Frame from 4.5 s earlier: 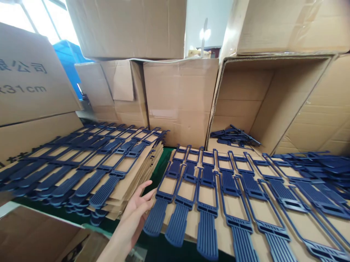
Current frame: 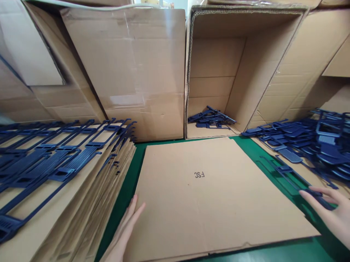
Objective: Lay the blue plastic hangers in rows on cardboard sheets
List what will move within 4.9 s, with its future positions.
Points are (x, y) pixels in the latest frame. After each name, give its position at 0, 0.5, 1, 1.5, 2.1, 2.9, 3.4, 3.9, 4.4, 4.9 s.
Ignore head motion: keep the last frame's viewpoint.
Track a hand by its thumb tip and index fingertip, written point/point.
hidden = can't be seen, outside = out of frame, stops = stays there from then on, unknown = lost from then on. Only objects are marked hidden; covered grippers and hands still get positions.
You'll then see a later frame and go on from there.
FSC-marked cardboard sheets: (205, 189) (206, 189) (206, 190) (216, 191) (217, 189) (218, 186) (215, 184) stops
blue plastic hanger: hidden (274, 180) (271, 185) (283, 183) (277, 178) (234, 164) (201, 154) (168, 166) stops
left hand: (142, 260)/(141, 207) (159, 243)/(135, 199) unknown

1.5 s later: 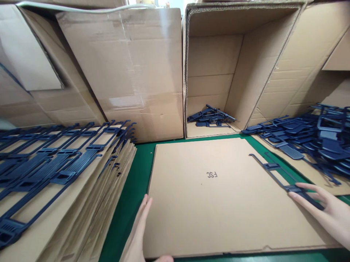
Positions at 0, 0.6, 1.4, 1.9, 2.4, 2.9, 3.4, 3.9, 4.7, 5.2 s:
blue plastic hanger: (284, 180) (278, 175) (235, 162) (200, 153) (168, 165) (170, 166) (169, 163) stops
left hand: (161, 246)/(148, 200) (169, 251)/(157, 204) (170, 249)/(162, 205) (171, 181)/(161, 161) (161, 162)/(161, 154) (166, 164)/(163, 151) (169, 164)/(166, 150) (166, 160)/(167, 151) stops
right hand: (293, 192)/(297, 188) (285, 186)/(287, 183) unknown

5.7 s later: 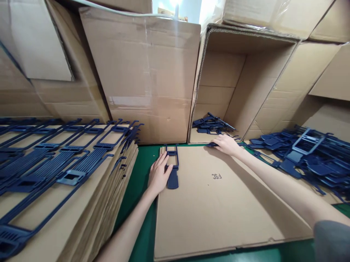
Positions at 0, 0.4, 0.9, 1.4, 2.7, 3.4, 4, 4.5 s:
blue plastic hanger: (224, 146) (220, 144) (206, 144) (207, 180) (213, 186) (196, 229) (182, 215) (169, 208)
left hand: (171, 165)/(170, 156) (171, 166)/(171, 157) (170, 166)/(171, 158) (168, 168)/(169, 158) (168, 167)/(167, 156) (162, 169)/(171, 159) (166, 167)/(174, 167) (162, 166)/(169, 166)
right hand: (216, 146)/(213, 143) (217, 140)/(213, 140) (223, 135)/(227, 134) (247, 164)/(249, 177) (215, 181)/(212, 182) (187, 213)/(181, 210) (178, 201)/(171, 197) (168, 195)/(164, 190)

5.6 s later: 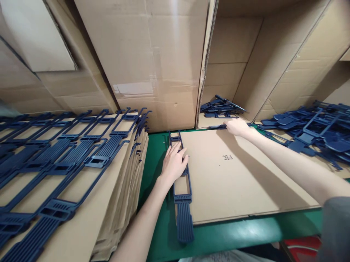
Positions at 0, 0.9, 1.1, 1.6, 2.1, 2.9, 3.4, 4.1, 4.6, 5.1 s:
blue plastic hanger: (224, 127) (211, 144) (211, 149) (209, 150) (210, 151) (213, 157) (199, 149) (193, 148) stops
right hand: (228, 127)/(225, 125) (213, 136)/(210, 141) (212, 138)/(207, 141) (212, 154)/(210, 154) (217, 156)/(204, 156) (221, 160)/(215, 157) (202, 150)/(198, 147) (195, 153)/(190, 147) (236, 129)/(232, 124) (233, 132)/(225, 130)

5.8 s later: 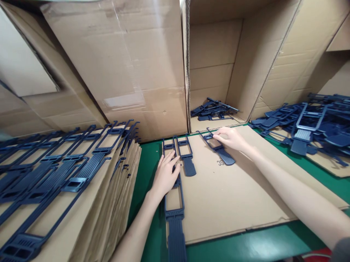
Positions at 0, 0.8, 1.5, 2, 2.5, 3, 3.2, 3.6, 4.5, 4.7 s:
blue plastic hanger: (215, 146) (215, 150) (208, 176) (198, 193) (195, 193) (196, 194) (196, 194) (196, 195) (195, 192) (197, 192)
right hand: (214, 136)/(214, 139) (211, 147)/(203, 144) (201, 164)/(197, 165) (193, 182)/(193, 178) (193, 181)/(191, 176) (193, 182)/(193, 179) (193, 183)/(193, 179) (191, 185)/(185, 173) (189, 185)/(183, 168) (190, 186)/(183, 168)

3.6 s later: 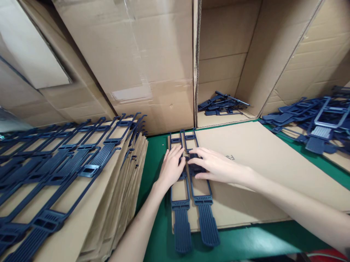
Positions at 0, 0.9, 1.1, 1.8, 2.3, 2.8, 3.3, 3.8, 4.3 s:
left hand: (183, 158)/(186, 149) (182, 157)/(183, 148) (182, 157)/(184, 148) (168, 147)/(164, 143) (168, 148)/(164, 143) (172, 157)/(177, 146) (181, 163)/(182, 151) stops
right hand: (196, 177)/(190, 166) (195, 178)/(188, 161) (195, 178)/(188, 161) (279, 143)/(284, 138) (270, 143)/(273, 139) (232, 156)/(227, 149) (196, 182)/(189, 168) (198, 175)/(190, 170) (197, 178)/(189, 167)

